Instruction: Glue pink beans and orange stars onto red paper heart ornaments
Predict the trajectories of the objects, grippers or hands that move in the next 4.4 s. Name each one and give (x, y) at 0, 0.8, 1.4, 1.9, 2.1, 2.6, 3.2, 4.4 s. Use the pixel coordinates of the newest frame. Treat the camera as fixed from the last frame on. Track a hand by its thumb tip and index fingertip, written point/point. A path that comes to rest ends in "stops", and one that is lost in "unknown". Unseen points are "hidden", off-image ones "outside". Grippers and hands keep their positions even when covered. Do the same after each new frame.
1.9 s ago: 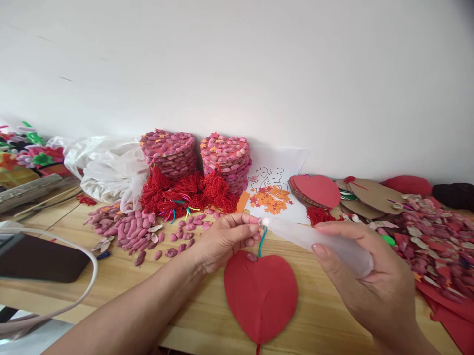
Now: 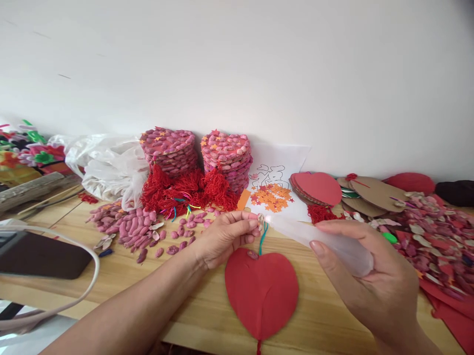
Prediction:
translucent glue bottle: (324, 244) (320, 246) (332, 216) (342, 203) (341, 203) (333, 206) (322, 248) (314, 252)
pink bean: (260, 219) (260, 219) (266, 227) (271, 259) (271, 262) (271, 260) (271, 258) (268, 257)
left hand: (260, 223)/(256, 223) (260, 222)/(257, 221) (267, 233)/(262, 231) (265, 256)/(271, 260) (266, 261)/(267, 264) (265, 258)/(266, 262) (265, 258)/(266, 263) (262, 257)/(262, 262)
right hand: (317, 241)/(322, 231) (313, 244)/(317, 234) (348, 212)/(330, 211) (352, 210)/(344, 202) (358, 206)/(339, 197) (346, 209)/(325, 202) (307, 252)/(318, 278) (299, 257)/(311, 284)

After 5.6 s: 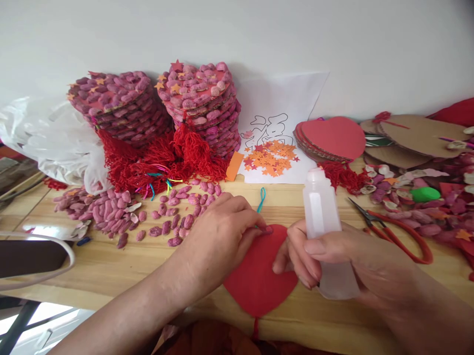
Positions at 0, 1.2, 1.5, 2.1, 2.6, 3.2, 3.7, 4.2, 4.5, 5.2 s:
translucent glue bottle: (327, 235) (323, 237) (324, 244) (319, 252) (305, 252) (317, 265) (316, 263) (328, 257) (330, 248) (335, 240)
pink bean: hidden hidden hidden hidden hidden hidden hidden (192, 177) (176, 161) (178, 163)
left hand: (259, 225)/(266, 231) (266, 233)/(266, 238) (269, 234)/(262, 238) (269, 235)/(266, 237) (272, 239)/(267, 236) (238, 201)/(245, 198) (183, 180)/(196, 181) (190, 180)/(198, 175) (173, 164)/(182, 159) (172, 170)/(183, 163)
right hand: (304, 245)/(316, 277) (296, 248)/(309, 274) (297, 253)/(308, 276) (293, 268)/(301, 276) (285, 270)/(292, 282) (281, 274)/(299, 288) (278, 273)/(297, 283) (286, 267)/(301, 280) (292, 261)/(301, 273) (301, 244)/(301, 264)

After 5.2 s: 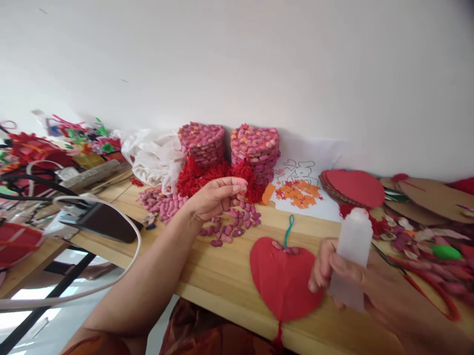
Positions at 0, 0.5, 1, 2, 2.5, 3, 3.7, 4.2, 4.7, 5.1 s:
translucent glue bottle: (352, 258) (350, 236) (333, 227) (319, 231) (313, 231) (314, 234) (315, 239) stops
pink bean: (244, 186) (252, 197) (257, 201) (261, 197) (261, 199) (263, 201) (265, 206) stops
left hand: (242, 190)/(244, 187) (251, 198)/(251, 192) (256, 202)/(255, 200) (259, 196)/(257, 198) (260, 199)/(258, 198) (262, 200)/(258, 199) (267, 208)/(262, 206) stops
right hand: (326, 256)/(326, 278) (339, 239)/(327, 230) (331, 234)/(321, 223) (311, 241)/(318, 220) (309, 241)/(312, 221) (309, 241)/(309, 220) (311, 246)/(311, 230) stops

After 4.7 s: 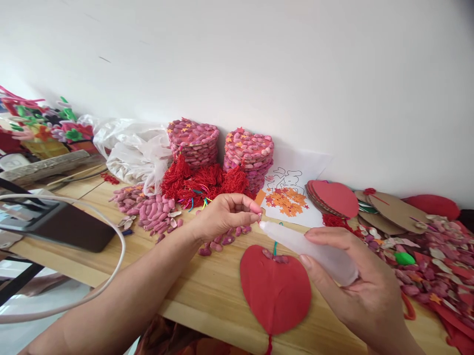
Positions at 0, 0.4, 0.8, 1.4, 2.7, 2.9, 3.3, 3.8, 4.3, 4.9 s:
translucent glue bottle: (313, 251) (312, 251) (318, 251) (319, 245) (311, 240) (305, 242) (326, 231) (342, 215) (364, 219) (365, 279)
pink bean: (261, 215) (261, 215) (261, 214) (260, 220) (259, 217) (258, 218) (257, 214) (260, 229) (261, 241) (257, 240)
left hand: (261, 215)/(257, 212) (262, 216)/(257, 213) (261, 215)/(257, 212) (263, 221)/(256, 217) (259, 218)/(253, 214) (260, 219)/(253, 214) (256, 215)/(250, 212) (263, 229)/(254, 223) (266, 241)/(257, 236) (262, 243)/(253, 234)
right hand: (307, 258)/(311, 240) (308, 255)/(311, 239) (314, 255)/(316, 240) (314, 248)/(317, 235) (306, 248)/(315, 233) (303, 249)/(311, 235) (321, 237)/(329, 220) (366, 215)/(332, 217) (364, 230)/(345, 214) (339, 283)/(333, 274)

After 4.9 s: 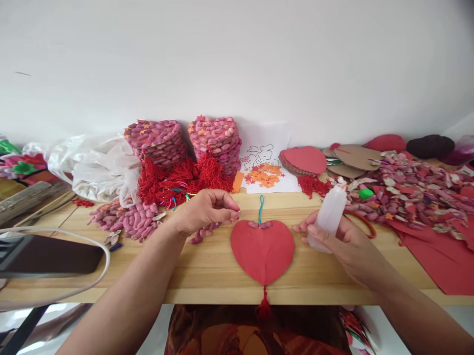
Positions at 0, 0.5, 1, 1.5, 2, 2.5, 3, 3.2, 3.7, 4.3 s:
translucent glue bottle: (329, 217) (332, 239) (336, 241) (302, 238) (306, 246) stops
pink bean: (238, 214) (237, 220) (243, 216) (239, 212) (248, 218) (254, 220) hidden hidden hidden (253, 218)
left hand: (241, 215)/(234, 211) (243, 223)/(236, 218) (246, 219)/(240, 215) (242, 214)/(237, 211) (249, 220)/(246, 216) (252, 220)/(256, 222) (254, 223)/(258, 219) (254, 223)/(258, 220) (254, 224)/(260, 221) (252, 215)/(258, 219)
right hand: (309, 226)/(307, 222) (315, 250)/(309, 245) (316, 256)/(310, 252) (287, 251)/(281, 251) (290, 258)/(285, 258) (290, 260)/(283, 262) (289, 266)/(281, 262) (288, 266)/(281, 262) (289, 264)/(281, 262) (287, 261)/(279, 262)

